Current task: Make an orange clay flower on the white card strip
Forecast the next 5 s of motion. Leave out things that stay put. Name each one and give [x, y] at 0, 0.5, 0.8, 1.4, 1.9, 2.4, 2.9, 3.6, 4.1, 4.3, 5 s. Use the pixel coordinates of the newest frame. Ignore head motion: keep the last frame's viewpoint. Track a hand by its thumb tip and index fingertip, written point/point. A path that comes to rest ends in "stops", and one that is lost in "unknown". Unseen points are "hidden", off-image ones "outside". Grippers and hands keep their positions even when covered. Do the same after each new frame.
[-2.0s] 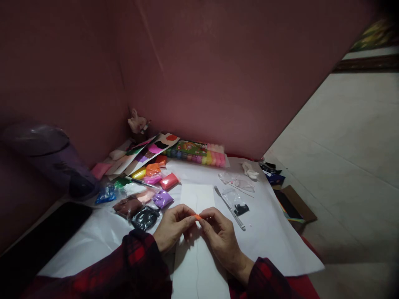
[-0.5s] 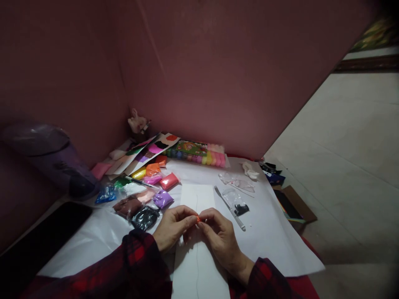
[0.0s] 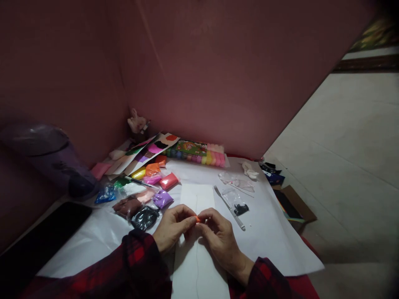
left hand: [200, 218]/[195, 221] [200, 216]/[196, 219] [201, 217]/[196, 221] [197, 213]/[194, 215] [198, 215]/[194, 217] [195, 212]/[191, 211] [200, 218]/[196, 214] [201, 220]/[200, 216] [200, 219]/[196, 216] [199, 219]/[196, 212] [201, 219]/[195, 223]

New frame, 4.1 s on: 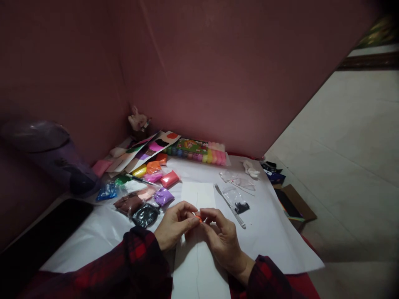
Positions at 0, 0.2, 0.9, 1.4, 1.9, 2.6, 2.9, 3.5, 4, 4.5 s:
right hand: [202, 222]/[200, 214] [202, 223]/[197, 214] [201, 222]/[197, 223] [203, 216]/[203, 217] [199, 221]/[198, 220] [201, 221]/[198, 222] [200, 220]/[200, 222] [200, 219]/[199, 218] [200, 224]/[198, 222] [200, 223]/[200, 225]

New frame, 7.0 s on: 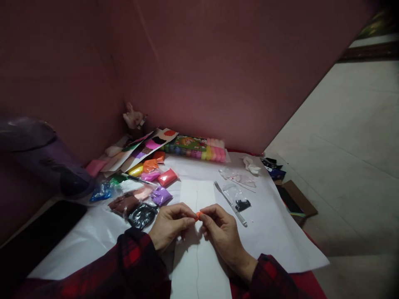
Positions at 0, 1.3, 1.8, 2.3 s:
small orange clay piece: [199, 215] [197, 219] [193, 226] [190, 232]
purple thermos bottle: [52, 166] [52, 166] [41, 174] [31, 172]
purple thermos lid: [26, 133] [26, 133] outside outside
left hand: [199, 218]/[194, 218] [193, 216]/[190, 206] [28, 133]/outside [82, 143]/[75, 126]
right hand: [201, 214]/[201, 217] [198, 222]/[199, 224] [196, 231]/[198, 232] [194, 237]/[196, 239]

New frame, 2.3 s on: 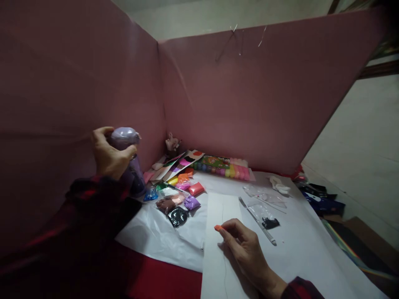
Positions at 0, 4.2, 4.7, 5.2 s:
purple thermos bottle: [132, 170] [301, 223] [272, 211] [158, 169]
purple thermos lid: [124, 137] [175, 176] stops

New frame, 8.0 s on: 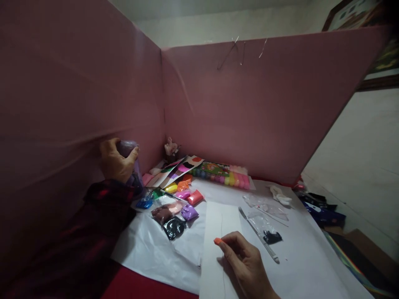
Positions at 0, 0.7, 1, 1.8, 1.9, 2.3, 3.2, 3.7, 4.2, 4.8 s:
small orange clay piece: [218, 241] [217, 242] [221, 239] [222, 228] [224, 229] [223, 233] [226, 234] [238, 221] [237, 219] [218, 221]
left hand: [136, 145]/[121, 138] [149, 156]/[132, 143] [219, 212]/[215, 226] [221, 225]/[219, 228] [223, 226]/[220, 228] [226, 232]/[221, 233] [228, 230]/[224, 235] [213, 212]/[210, 212] [216, 216]/[209, 220] [220, 219]/[219, 224]
right hand: [220, 242]/[223, 252] [219, 244]/[222, 253] [222, 241]/[223, 246] [228, 230]/[228, 235] [230, 229]/[230, 234] [223, 235]/[222, 234] [224, 236]/[225, 236] [240, 221]/[239, 223] [238, 220]/[239, 223] [220, 224]/[218, 225]

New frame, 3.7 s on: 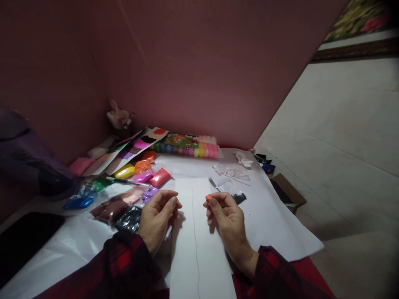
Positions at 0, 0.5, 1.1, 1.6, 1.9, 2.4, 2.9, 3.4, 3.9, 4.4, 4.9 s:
small orange clay piece: [209, 199] [207, 196] [185, 204] [187, 207] [189, 203] [185, 206] [188, 210] [189, 203] [187, 205] [199, 182] [183, 194]
left hand: [179, 196]/[177, 195] [183, 200]/[176, 205] [188, 203]/[187, 207] [189, 206]/[186, 208] [188, 204]/[186, 206] [191, 206]/[186, 209] [190, 203]/[188, 210] [188, 203]/[184, 204] [191, 206]/[187, 206] [185, 176]/[181, 174] [193, 191]/[185, 196]
right hand: [211, 198]/[210, 199] [209, 197]/[209, 199] [188, 207]/[186, 210] [190, 209]/[190, 212] [193, 202]/[194, 207] [190, 214]/[187, 207] [191, 212]/[187, 211] [192, 202]/[195, 205] [190, 210]/[186, 208] [199, 184]/[200, 184] [186, 197]/[183, 198]

